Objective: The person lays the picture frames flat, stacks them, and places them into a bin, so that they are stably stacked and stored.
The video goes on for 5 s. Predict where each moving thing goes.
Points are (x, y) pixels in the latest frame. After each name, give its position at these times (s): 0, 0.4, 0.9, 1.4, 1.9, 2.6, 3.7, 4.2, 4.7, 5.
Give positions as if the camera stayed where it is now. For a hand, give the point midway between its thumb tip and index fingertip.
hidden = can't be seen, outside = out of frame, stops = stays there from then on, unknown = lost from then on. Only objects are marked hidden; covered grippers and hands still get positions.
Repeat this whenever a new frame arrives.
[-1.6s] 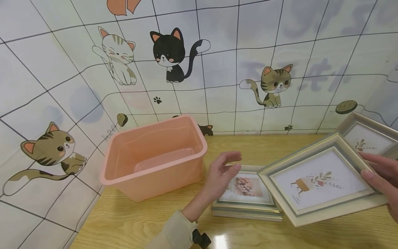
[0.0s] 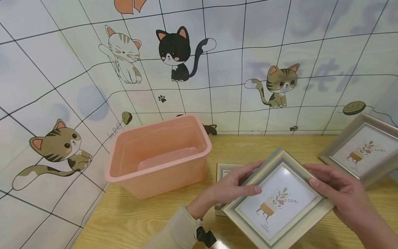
cream and blue picture frame: (279, 199) (279, 199) (282, 197) (288, 190) (289, 190) (288, 189) (271, 185) (255, 182) (253, 183) (252, 183)
left hand: (268, 175) (267, 177) (264, 180) (259, 179) (259, 178) (257, 177) (244, 163) (234, 155) (233, 157) (233, 158)
right hand: (310, 175) (312, 173) (315, 172) (324, 169) (325, 169) (323, 171) (308, 175) (292, 181) (288, 184) (287, 184)

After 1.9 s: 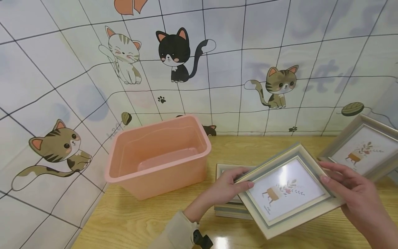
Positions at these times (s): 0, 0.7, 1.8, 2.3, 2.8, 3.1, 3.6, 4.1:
cream and blue picture frame: (288, 190) (287, 189) (270, 185) (254, 182) (252, 183) (251, 184) stops
left hand: (258, 179) (257, 178) (244, 164) (234, 156) (233, 158) (232, 159) (229, 159) (230, 162)
right hand: (323, 169) (322, 171) (307, 176) (291, 181) (287, 185) stops

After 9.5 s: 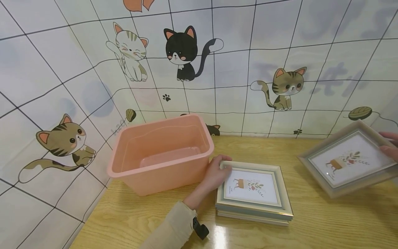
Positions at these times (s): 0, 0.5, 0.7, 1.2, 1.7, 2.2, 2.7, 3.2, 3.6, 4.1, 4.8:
silver-grey picture frame: hidden (347, 156) (347, 154) (340, 153) (332, 154) (321, 155) (301, 156) (283, 166) (276, 171) (276, 175) (278, 183)
left hand: (234, 163) (234, 163) (234, 163) (234, 164) (234, 164) (234, 163) (239, 152) (243, 151) (243, 156) (246, 159) (258, 163)

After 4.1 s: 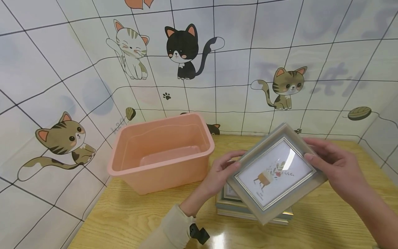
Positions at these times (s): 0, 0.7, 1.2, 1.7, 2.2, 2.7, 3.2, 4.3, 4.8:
silver-grey picture frame: (276, 174) (281, 182) (272, 195) (272, 196) (282, 179) (274, 170) (273, 178) (257, 181) (257, 181)
left hand: (247, 158) (259, 162) (263, 162) (263, 166) (257, 165) (242, 154) (242, 154) (234, 156) (234, 152)
right hand: (307, 148) (306, 154) (296, 162) (296, 163) (313, 154) (312, 158) (303, 173) (290, 185) (289, 185)

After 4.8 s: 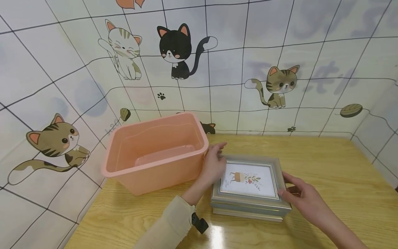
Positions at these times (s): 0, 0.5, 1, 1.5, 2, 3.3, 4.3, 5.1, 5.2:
pink plastic bin: (156, 152) (156, 152) (156, 152) (158, 153) (169, 145) (230, 134) (237, 133) stops
left hand: (228, 151) (236, 155) (212, 139) (127, 136) (132, 134) (197, 119) (199, 142) (221, 175) (221, 175)
right hand: (283, 183) (288, 167) (236, 135) (187, 134) (198, 131) (259, 127) (286, 145) (279, 177) (279, 177)

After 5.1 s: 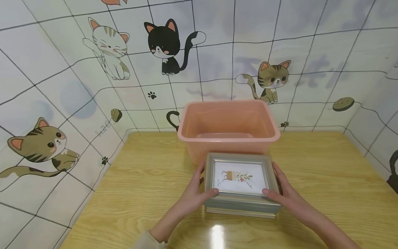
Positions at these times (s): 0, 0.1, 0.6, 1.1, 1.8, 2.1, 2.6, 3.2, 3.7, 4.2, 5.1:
cream and blue picture frame: (241, 206) (240, 206) (241, 206) (241, 206) (241, 207) (240, 210) hidden hidden hidden hidden (226, 141)
silver-grey picture frame: (240, 178) (240, 178) (240, 178) (240, 178) (240, 179) (239, 181) (240, 184) (242, 184) (246, 178) (245, 158) (223, 112)
cream picture frame with pink flower print: (240, 213) (240, 213) (240, 213) (240, 213) (241, 213) (240, 214) hidden hidden hidden hidden (224, 148)
left hand: (212, 174) (213, 174) (215, 171) (215, 171) (214, 172) (213, 174) (210, 178) (211, 176) (207, 171) (202, 152) (191, 110)
right hand: (272, 175) (271, 175) (270, 174) (270, 173) (270, 176) (270, 179) (273, 183) (277, 186) (288, 181) (290, 159) (255, 108)

